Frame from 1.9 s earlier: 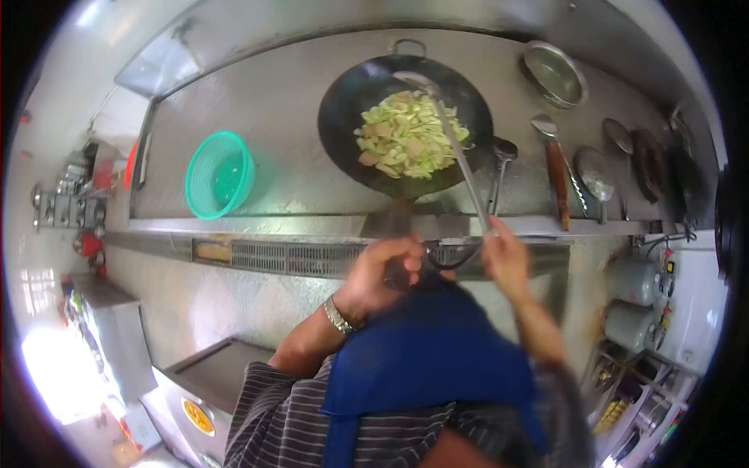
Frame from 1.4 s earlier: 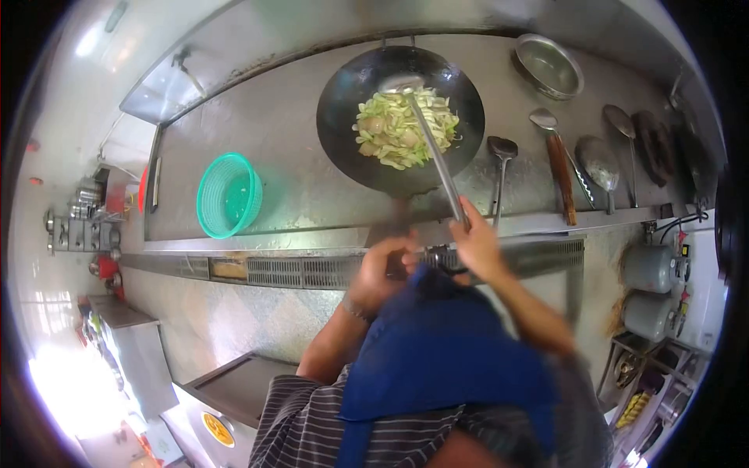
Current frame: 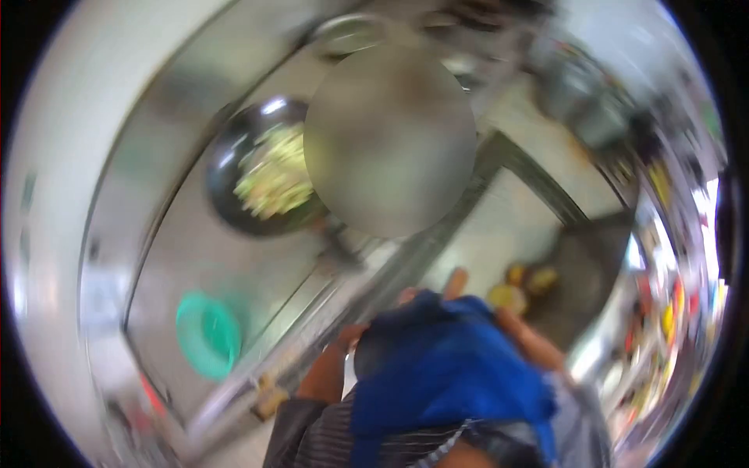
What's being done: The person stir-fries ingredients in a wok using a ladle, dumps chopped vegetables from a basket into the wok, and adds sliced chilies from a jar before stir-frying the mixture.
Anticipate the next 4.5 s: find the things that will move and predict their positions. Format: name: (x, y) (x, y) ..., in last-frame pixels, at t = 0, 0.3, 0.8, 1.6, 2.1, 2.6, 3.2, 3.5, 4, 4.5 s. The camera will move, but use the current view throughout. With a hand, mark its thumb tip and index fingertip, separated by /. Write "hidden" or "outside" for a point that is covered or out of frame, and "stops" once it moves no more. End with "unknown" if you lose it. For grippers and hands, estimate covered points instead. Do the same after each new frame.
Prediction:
glass jar of red chilies: hidden (584, 425) (584, 425) (576, 427) (590, 380) (582, 384) (571, 390) (565, 393) (579, 422) (581, 442)
small white jar lid: hidden (593, 434) (593, 434) hidden hidden hidden hidden hidden (595, 404) (588, 405)
left hand: (367, 325)/(373, 331) (386, 315)/(385, 320) (437, 317)/(430, 318) (483, 299)/(480, 294) (587, 399)/(612, 386) (591, 423)/(611, 406) (585, 424)/(602, 413) (586, 418)/(602, 407) (612, 425)/(642, 409) (628, 434)/(649, 418)
right hand: (490, 324)/(494, 323) (474, 341)/(475, 338) (531, 394)/(529, 390) (591, 433)/(591, 437) (606, 403)/(607, 405) (621, 406)/(616, 410) (623, 421)/(623, 424) (627, 417)/(626, 415) (616, 401)/(612, 392) (609, 405)/(604, 396)

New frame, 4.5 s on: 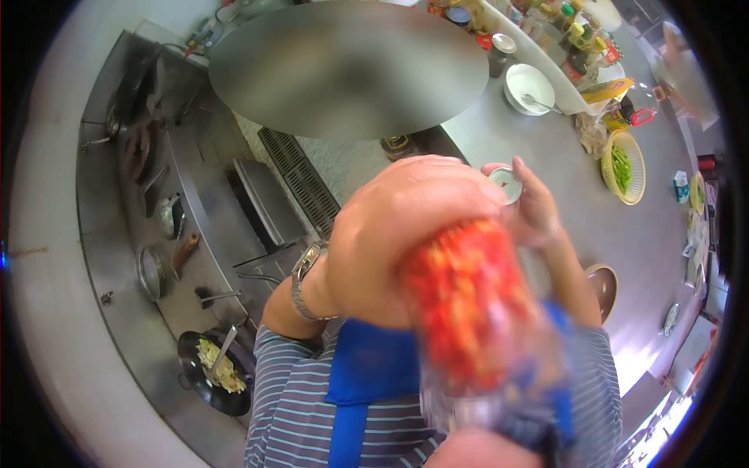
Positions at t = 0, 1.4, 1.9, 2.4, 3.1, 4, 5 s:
glass jar of red chilies: (474, 316) (258, 367) (198, 383) (194, 357) (185, 359) (201, 395) (364, 277)
small white jar lid: (504, 185) hidden hidden hidden hidden hidden (524, 163)
left hand: (494, 274)/(487, 194) (269, 384)/(240, 365) (278, 422)/(264, 420) (290, 430)/(286, 430) (282, 422)/(280, 420) (218, 417)/(201, 411) (398, 283)/(356, 259)
right hand: (515, 157)/(488, 168) (279, 383)/(238, 363) (207, 392)/(187, 385) (201, 362)/(183, 357) (193, 366)/(177, 359) (216, 408)/(185, 392) (519, 171)/(529, 150)

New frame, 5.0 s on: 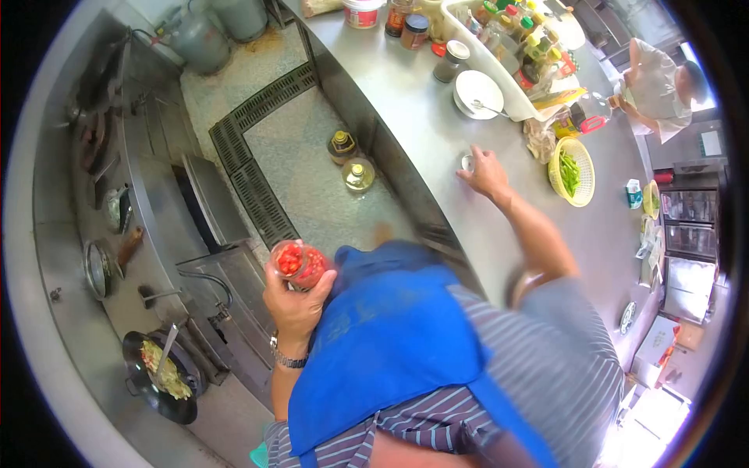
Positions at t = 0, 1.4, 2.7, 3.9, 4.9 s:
long-handled steel ladle: (165, 352) (165, 352) (165, 352) (165, 352) (142, 342)
glass jar of red chilies: (300, 264) (262, 275) (466, 165) hidden hidden
small white jar lid: (468, 163) (262, 248) (485, 153) hidden hidden
left hand: (334, 271)/(291, 245) (247, 302)/(300, 255) (325, 253)/(316, 216) (285, 350)/(277, 342) (178, 384)/(180, 375)
right hand: (463, 171)/(474, 151) (276, 282)/(256, 229) (472, 155)/(488, 148) (269, 306)/(262, 294) (149, 345)/(154, 335)

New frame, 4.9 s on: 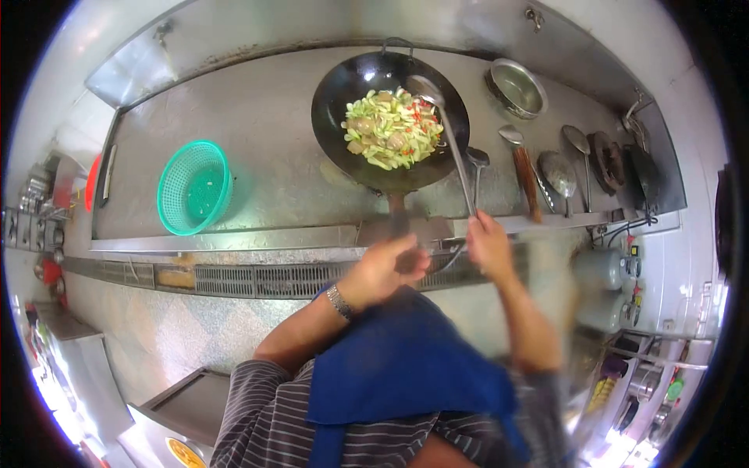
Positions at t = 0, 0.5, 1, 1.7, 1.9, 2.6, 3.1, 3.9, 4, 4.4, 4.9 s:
black wok: (391, 122) (389, 123) (389, 123) (389, 123) (389, 123) (380, 139) (389, 125) (388, 124) (388, 126) (386, 96) (389, 127)
long-handled steel ladle: (453, 146) (422, 164) (434, 176) (402, 165) (443, 185) (449, 163) (466, 185) (431, 166) (451, 176) (469, 163) (445, 184)
left hand: (410, 235)/(416, 241) (412, 239)/(419, 239) (414, 238)/(419, 238) (406, 225)/(417, 229) (407, 223)/(418, 224) (398, 270)/(399, 263) (405, 234)/(406, 231) (402, 233)/(405, 231) (393, 237)/(397, 235) (386, 229)/(391, 226) (393, 233)/(398, 232)
right hand: (471, 218)/(470, 220) (479, 246)/(475, 238) (488, 244)/(489, 227) (460, 230)/(457, 215) (506, 247)/(507, 230) (508, 228)/(507, 213) (530, 252)/(528, 236) (490, 225)/(486, 208) (522, 245)/(517, 228) (545, 226)/(535, 223) (505, 252)/(505, 234)

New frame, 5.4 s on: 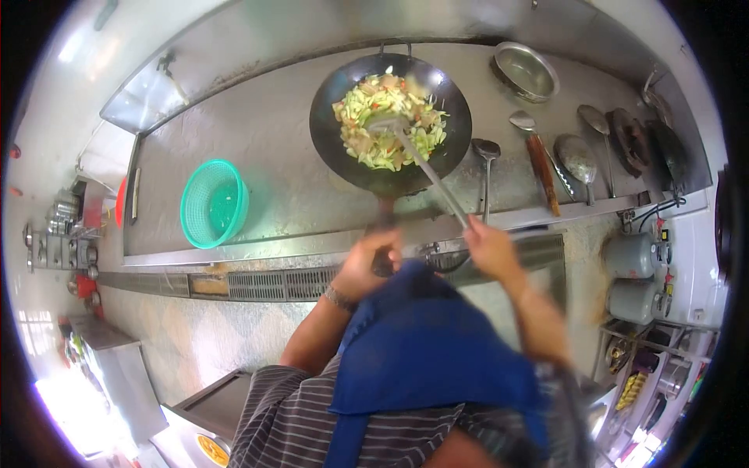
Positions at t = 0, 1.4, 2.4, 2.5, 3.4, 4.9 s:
long-handled steel ladle: (426, 168) (432, 201) stops
right hand: (473, 232)/(473, 215) (472, 281)/(473, 270) stops

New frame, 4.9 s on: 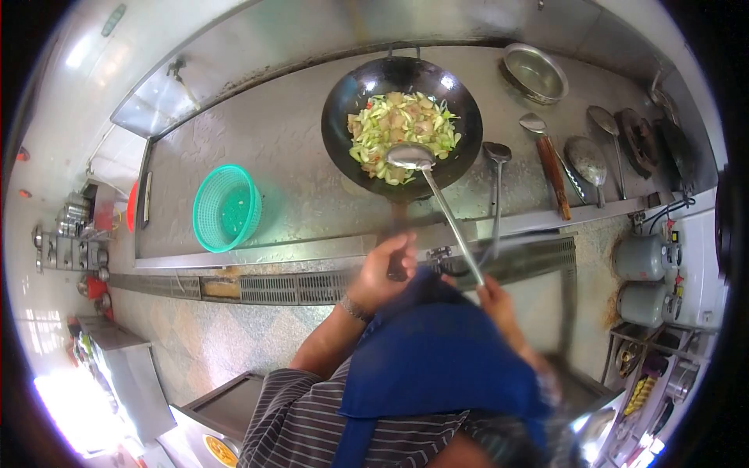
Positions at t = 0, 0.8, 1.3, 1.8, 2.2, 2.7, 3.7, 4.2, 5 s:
black wok: (401, 128) (397, 130) (401, 127) (386, 132) (398, 137) stops
long-handled steel ladle: (441, 201) (411, 167) (462, 220) (450, 157) (475, 202) (442, 156) (470, 151) (439, 186) (434, 167)
left hand: (401, 237)/(411, 237) (402, 237)/(411, 238) (404, 248)/(410, 243) (403, 287)/(406, 282) (397, 248)/(406, 245) (409, 243)/(414, 243) stops
right hand: (479, 288)/(480, 276) (473, 225)/(474, 222) (546, 293)/(538, 281) (515, 233)/(513, 221) (553, 270)/(551, 254) (496, 212)/(495, 203) (496, 212)/(489, 223) (503, 268)/(499, 255) (490, 232)/(489, 222)

